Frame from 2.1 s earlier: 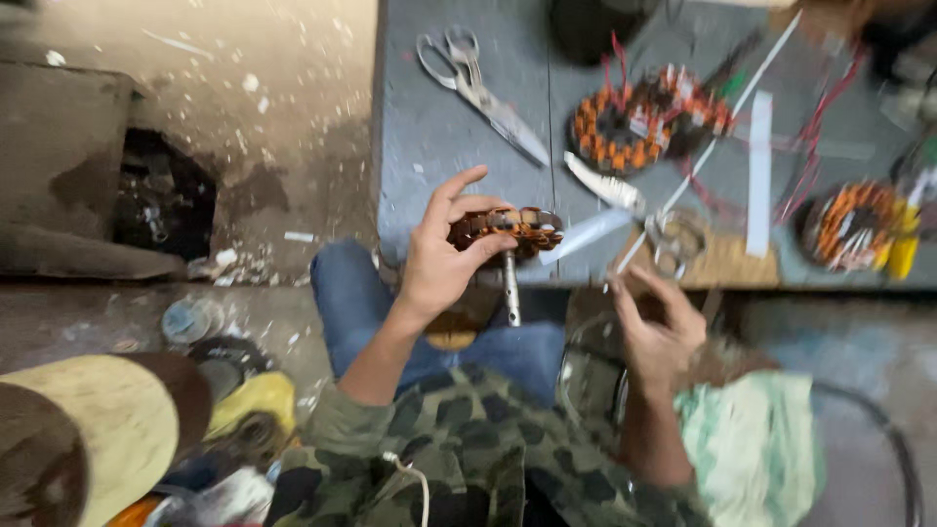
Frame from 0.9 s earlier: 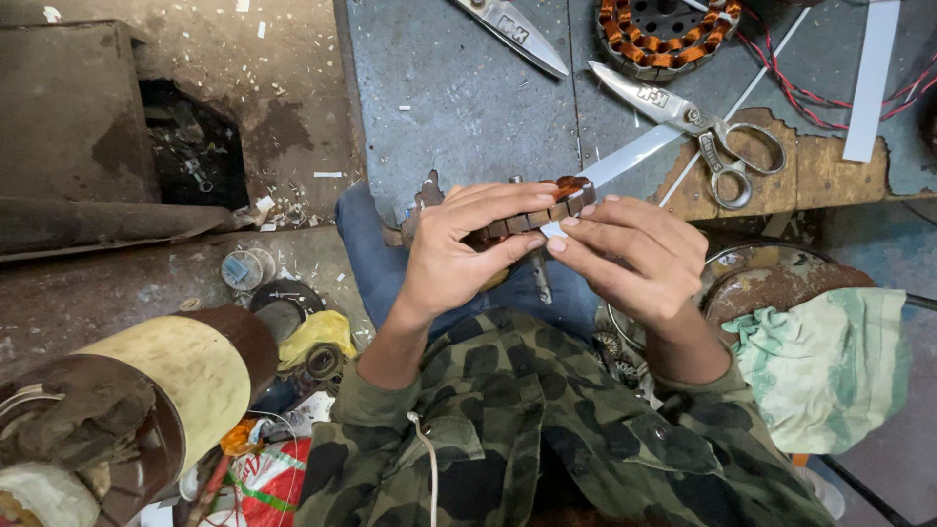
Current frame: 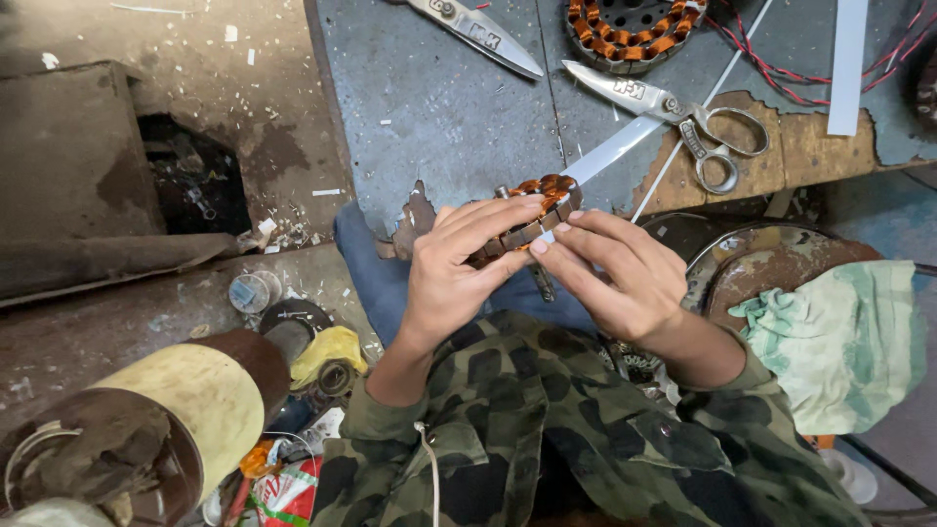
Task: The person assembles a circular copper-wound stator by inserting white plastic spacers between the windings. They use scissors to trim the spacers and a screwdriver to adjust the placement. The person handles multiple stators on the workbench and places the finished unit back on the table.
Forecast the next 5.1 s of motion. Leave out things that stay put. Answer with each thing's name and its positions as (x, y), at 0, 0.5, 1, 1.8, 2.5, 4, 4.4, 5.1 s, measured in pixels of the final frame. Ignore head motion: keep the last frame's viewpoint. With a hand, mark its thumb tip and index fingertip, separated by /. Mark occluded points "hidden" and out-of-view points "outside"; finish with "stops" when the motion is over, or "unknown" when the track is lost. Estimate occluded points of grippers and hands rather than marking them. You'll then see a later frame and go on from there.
copper-wound stator with shaft: (524, 222) (524, 223) (520, 237) (511, 200) (503, 203) (467, 135) stops
large metal scissors: (671, 108) (671, 108) (671, 108) (671, 108) (671, 108) (705, 118) (630, 280) (596, 255)
small white plastic spacer: (545, 239) (544, 238) (542, 265) hidden hidden hidden hidden hidden
left hand: (528, 258)/(529, 209) (532, 258)/(528, 209) (551, 284)/(526, 241) (520, 216)/(487, 172) (516, 231)/(506, 187) (551, 234)/(554, 183) (554, 191)/(548, 164) (575, 192)/(566, 160)
right hand: (555, 256)/(541, 241) (555, 258)/(545, 239) (543, 267)/(545, 221) (543, 201)/(557, 163) (536, 207)/(541, 205) (742, 173)/(763, 109) (609, 323)/(631, 262) (580, 313)/(594, 236)

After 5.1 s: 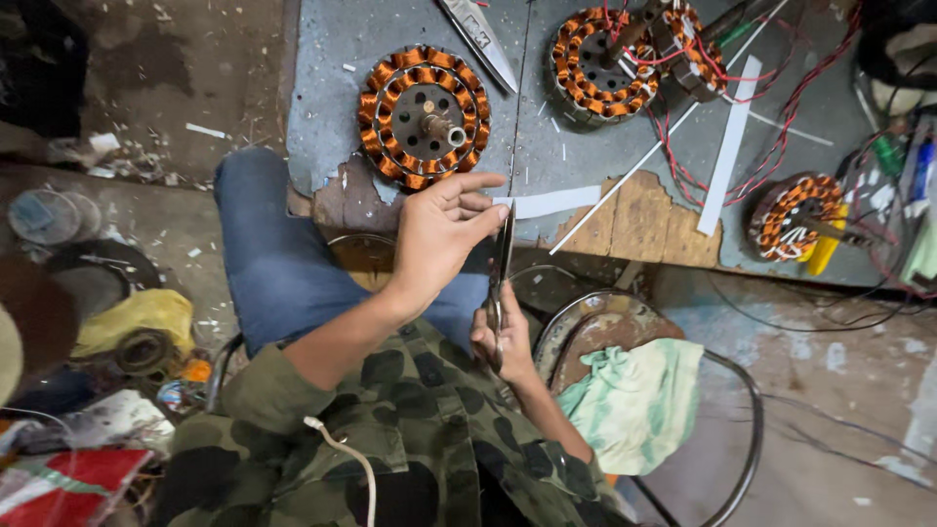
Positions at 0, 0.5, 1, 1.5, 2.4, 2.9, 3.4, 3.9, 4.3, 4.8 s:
copper-wound stator with shaft: (425, 119) (425, 119) (425, 119) (425, 119) (427, 116) (442, 198) (442, 203) (447, 202) (450, 208) (453, 212)
large metal scissors: (499, 278) (511, 282) (497, 279) (598, 159) stops
small white plastic spacer: hidden hidden hidden (481, 233) (539, 239) (480, 225) (472, 224) (477, 216) (481, 226) (482, 231)
left hand: (503, 213)/(501, 181) (501, 212)/(508, 178) (498, 218)/(498, 175) (473, 233)/(485, 219) (418, 86)/(386, 15) (440, 232)/(445, 177) (447, 237)/(456, 185) (462, 229)/(472, 190) (459, 235)/(467, 195) (455, 246)/(468, 196)
right hand: (469, 330)/(497, 261) (492, 338)/(504, 262) (463, 327)/(497, 264) (615, 215)/(625, 154) (542, 244)/(553, 226) (480, 233)/(484, 235) (478, 227)/(484, 230) (477, 232)/(477, 220) (484, 237)/(477, 227) (483, 254)/(479, 230)

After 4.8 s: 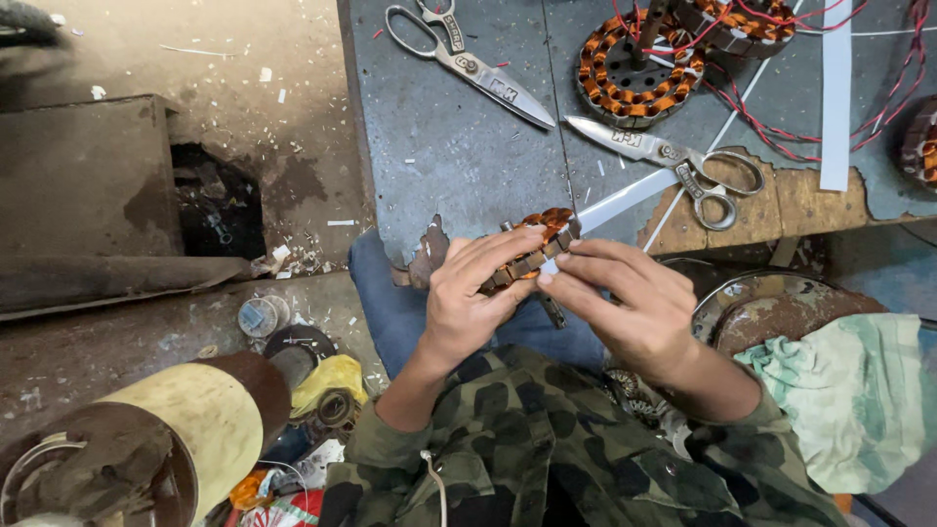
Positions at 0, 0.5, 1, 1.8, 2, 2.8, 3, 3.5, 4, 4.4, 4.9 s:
copper-wound stator with shaft: (527, 252) (529, 263) (526, 267) (523, 232) (523, 242) (488, 180) stops
large metal scissors: (666, 152) (666, 152) (666, 152) (666, 152) (666, 152) (672, 155) (673, 155) (747, 203) (610, 327) (606, 305) (616, 300)
white plastic strip: (625, 199) (625, 199) (625, 199) (625, 199) (625, 199) (625, 199) (625, 199) (624, 242) (645, 206) (629, 220) (632, 215)
left hand: (536, 283)/(532, 237) (549, 302)/(534, 247) (556, 310)/(535, 267) (532, 267)/(522, 219) (535, 268)/(527, 222) (461, 144)/(440, 100) (501, 240)/(507, 230) (555, 283)/(567, 258) (571, 240)/(570, 215) (583, 244)/(573, 211) (576, 239)/(580, 211)
right hand: (557, 288)/(544, 269) (541, 281)/(551, 233) (541, 293)/(551, 255) (571, 229)/(564, 231) (563, 241)/(561, 243) (725, 225)/(706, 176) (729, 212)/(709, 160) (726, 254)/(779, 207) (589, 379)/(609, 312) (590, 359)/(601, 284) (604, 357)/(608, 277)

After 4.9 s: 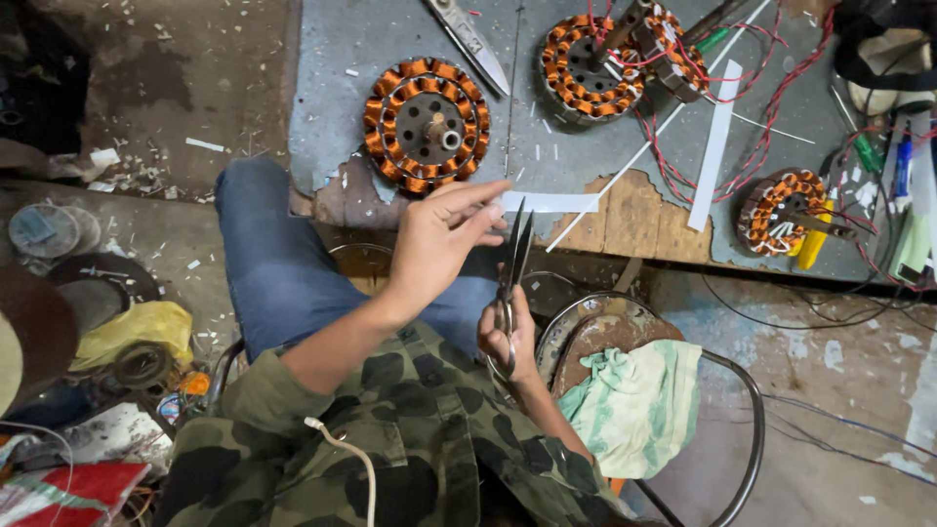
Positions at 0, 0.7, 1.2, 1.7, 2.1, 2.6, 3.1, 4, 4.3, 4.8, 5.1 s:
copper-wound stator with shaft: (426, 126) (426, 126) (426, 126) (426, 126) (423, 119) (459, 182) (451, 209) stops
large metal scissors: (511, 281) (504, 275) (604, 161) stops
small white plastic spacer: hidden (494, 210) (453, 238) (488, 257) (488, 249) (487, 239) (487, 226) (478, 225) (481, 227) stops
left hand: (494, 211)/(503, 186) (494, 216)/(493, 180) (449, 241)/(457, 224) (472, 266)/(481, 247) (407, 55)/(381, 5) (465, 210)/(459, 132) (455, 246)/(461, 186) (459, 237)/(471, 196) (463, 237)/(472, 195) (459, 237)/(468, 197) (452, 243)/(466, 199)
right hand: (488, 333)/(503, 262) (470, 321)/(504, 255) (616, 215)/(625, 156) (510, 256)/(512, 249) (452, 307)/(440, 294) (542, 251)/(561, 240) (485, 233)/(493, 233) (475, 231)/(479, 232) (480, 235)/(482, 231) (479, 241)/(476, 232) (482, 249)/(484, 229)

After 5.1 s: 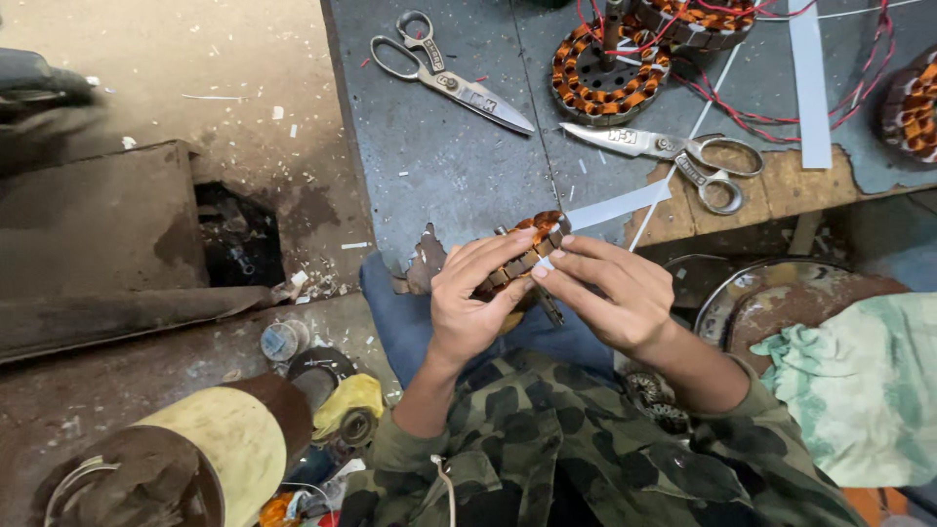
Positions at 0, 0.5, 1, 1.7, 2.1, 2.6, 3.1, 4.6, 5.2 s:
copper-wound stator with shaft: (520, 256) (520, 253) (512, 241) (483, 232) (487, 248) (497, 231) (513, 237) (543, 229) (541, 227)
small white plastic spacer: (545, 265) (542, 266) (603, 311) hidden hidden hidden hidden hidden hidden
green-handled screwdriver: outside outside outside outside outside outside hidden (695, 180) (751, 158)
left hand: (529, 282)/(523, 241) (529, 280)/(523, 241) (523, 259)/(508, 215) (484, 250)/(450, 207) (493, 262)/(461, 203) (501, 255)/(484, 215) (524, 260)/(507, 216) (559, 250)/(541, 206) (555, 241)/(542, 210)
right hand: (551, 281)/(541, 266) (553, 286)/(538, 266) (626, 302)/(628, 308) (504, 295)/(510, 240) (518, 257)/(521, 217) outside outside (590, 213)/(626, 187) (654, 192)/(697, 160)

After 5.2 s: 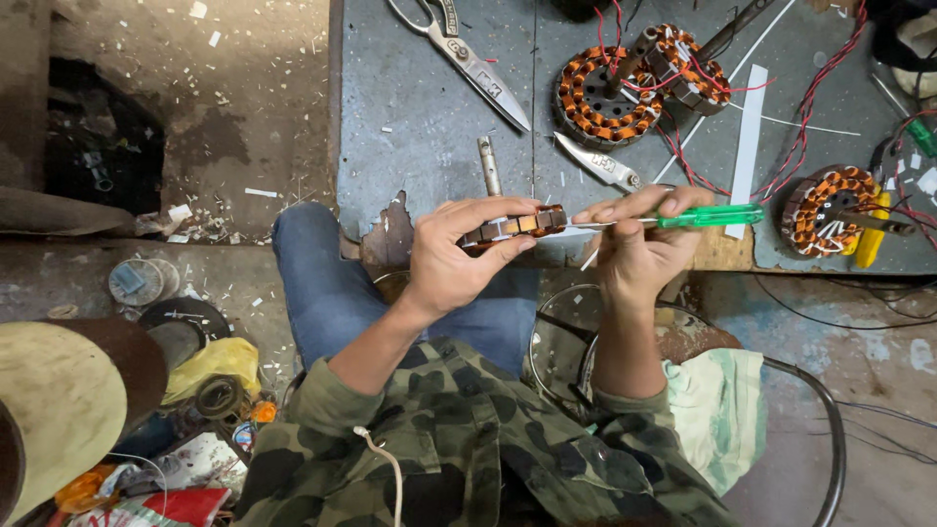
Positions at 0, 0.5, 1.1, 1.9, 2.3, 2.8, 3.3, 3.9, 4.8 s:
copper-wound stator with shaft: (509, 227) (508, 229) (502, 230) (500, 242) (509, 249) (508, 252) (509, 253) (510, 256) (504, 270)
small white plastic spacer: hidden hidden hidden (667, 492) (561, 279) (536, 269) (536, 271) (533, 275) (524, 293)
green-handled screwdriver: (703, 217) (665, 246) (697, 161) (666, 173) stops
left hand: (531, 243)/(529, 211) (525, 245)/(524, 214) (511, 243)/(511, 208) (505, 259)/(503, 223) (520, 273)/(516, 237) (518, 277)/(514, 240) (520, 279)/(519, 242) (517, 283)/(518, 245) (524, 314)/(516, 258)
right hand: (627, 223)/(664, 206) (582, 237)/(608, 231) (694, 198)/(700, 179) (663, 464)/(677, 469) (563, 274)/(575, 275) (534, 271)/(539, 269) (536, 282)/(533, 273) (537, 290)/(531, 274) (515, 297)/(527, 246)

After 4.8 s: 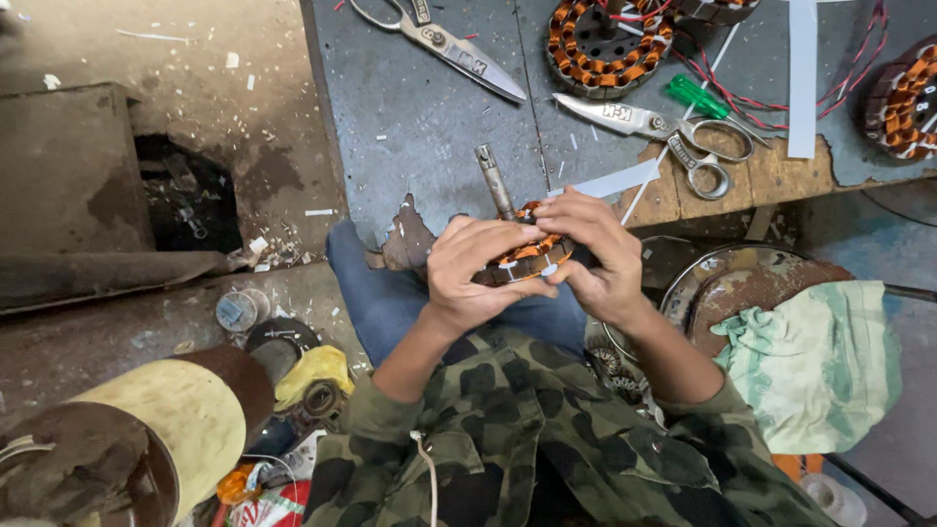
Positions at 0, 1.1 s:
copper-wound stator with shaft: (523, 249) (506, 211)
left hand: (554, 291)/(530, 235) (514, 232)/(490, 191)
right hand: (539, 275)/(544, 219) (546, 205)/(557, 198)

